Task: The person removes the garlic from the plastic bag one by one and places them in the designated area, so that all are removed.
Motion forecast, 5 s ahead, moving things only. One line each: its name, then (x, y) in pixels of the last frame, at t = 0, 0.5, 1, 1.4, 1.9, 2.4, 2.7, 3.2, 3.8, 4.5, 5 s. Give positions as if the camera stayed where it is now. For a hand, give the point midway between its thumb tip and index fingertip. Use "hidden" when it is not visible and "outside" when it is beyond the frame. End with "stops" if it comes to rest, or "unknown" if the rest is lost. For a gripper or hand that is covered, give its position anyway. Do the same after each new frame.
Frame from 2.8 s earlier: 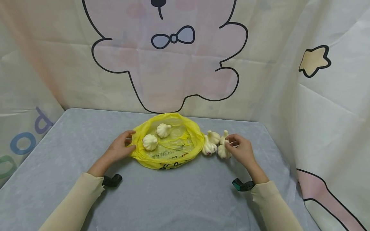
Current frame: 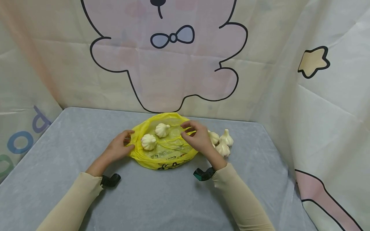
white garlic bulb with purple streaks: (149, 142) (149, 142) (149, 142) (148, 142) (149, 143) (155, 143) (162, 142) (178, 141) (198, 151) (202, 161) (200, 162)
right hand: (183, 130) (165, 137) (155, 141) (153, 141) (154, 139) (160, 136) (167, 132) (183, 132) (203, 140) (205, 151) (202, 151)

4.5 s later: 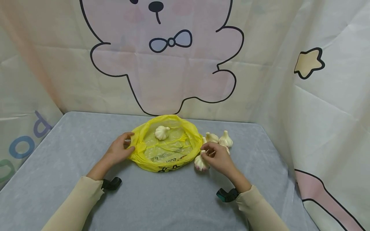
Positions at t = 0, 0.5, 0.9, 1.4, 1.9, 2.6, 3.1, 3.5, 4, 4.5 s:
right hand: (204, 152) (201, 152) (200, 151) (200, 149) (197, 142) (183, 131) (178, 123) (173, 122) (167, 126) (167, 130)

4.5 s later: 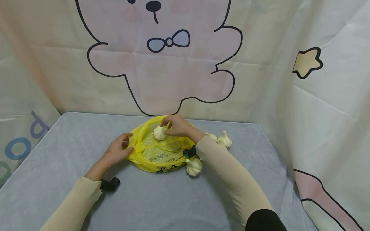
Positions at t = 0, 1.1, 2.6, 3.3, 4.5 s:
white garlic bulb: (160, 133) (160, 133) (188, 129) (213, 152) hidden
right hand: (165, 130) (164, 129) (194, 121) (218, 145) unknown

